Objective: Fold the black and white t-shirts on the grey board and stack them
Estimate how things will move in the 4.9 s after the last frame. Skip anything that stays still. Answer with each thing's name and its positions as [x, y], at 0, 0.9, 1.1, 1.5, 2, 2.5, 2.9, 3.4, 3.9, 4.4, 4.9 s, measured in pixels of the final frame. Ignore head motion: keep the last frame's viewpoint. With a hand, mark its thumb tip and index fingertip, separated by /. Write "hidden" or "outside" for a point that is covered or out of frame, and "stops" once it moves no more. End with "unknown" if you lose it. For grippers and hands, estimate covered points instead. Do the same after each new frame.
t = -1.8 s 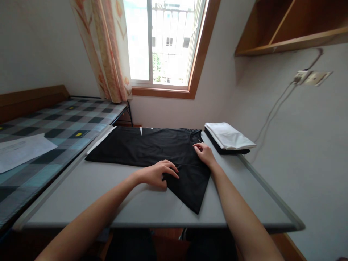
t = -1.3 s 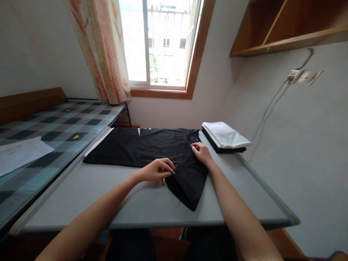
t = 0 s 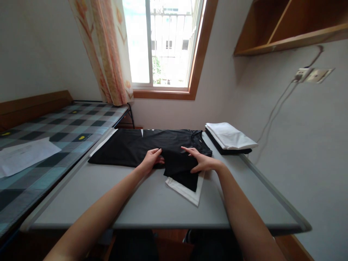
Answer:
left hand: [165, 148]/[163, 152] [171, 156]/[168, 160] [166, 152]/[163, 150] [170, 162]/[172, 160] [172, 166]/[175, 162] [172, 164]/[173, 160] [170, 169]/[175, 167] [174, 166]/[176, 164] [174, 169]/[176, 161] stops
right hand: [191, 171]/[181, 148] [196, 154]/[194, 158] [196, 149]/[196, 155] [191, 155]/[190, 153] [189, 150]/[187, 145] [198, 152]/[202, 157] [200, 158]/[204, 159] [187, 150]/[186, 150] [180, 154]/[179, 149] [175, 159]/[175, 151] [187, 153]/[191, 147]

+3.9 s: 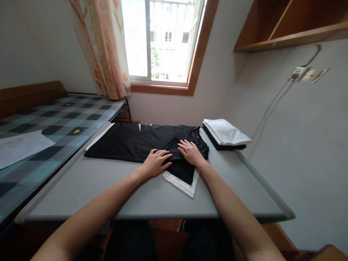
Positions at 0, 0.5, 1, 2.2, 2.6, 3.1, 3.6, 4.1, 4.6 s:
left hand: [171, 163]/[173, 156] [170, 163]/[172, 155] [170, 163]/[172, 155] [170, 163]/[172, 155] [170, 163]/[172, 154] [170, 163]/[172, 155] [166, 155]/[167, 146] [160, 153]/[159, 147] [154, 149]/[148, 140]
right hand: [178, 149]/[176, 145] [172, 153]/[173, 146] [184, 149]/[188, 142] unknown

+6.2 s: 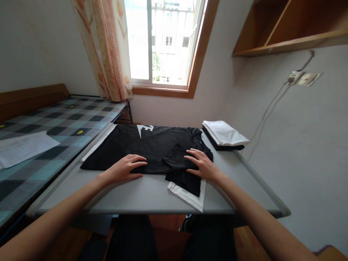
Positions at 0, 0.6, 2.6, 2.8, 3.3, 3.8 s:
left hand: [141, 174]/[148, 165] [112, 169]/[123, 169] unknown
right hand: [188, 169]/[184, 157] [206, 164]/[200, 162] [200, 144]/[201, 141] stops

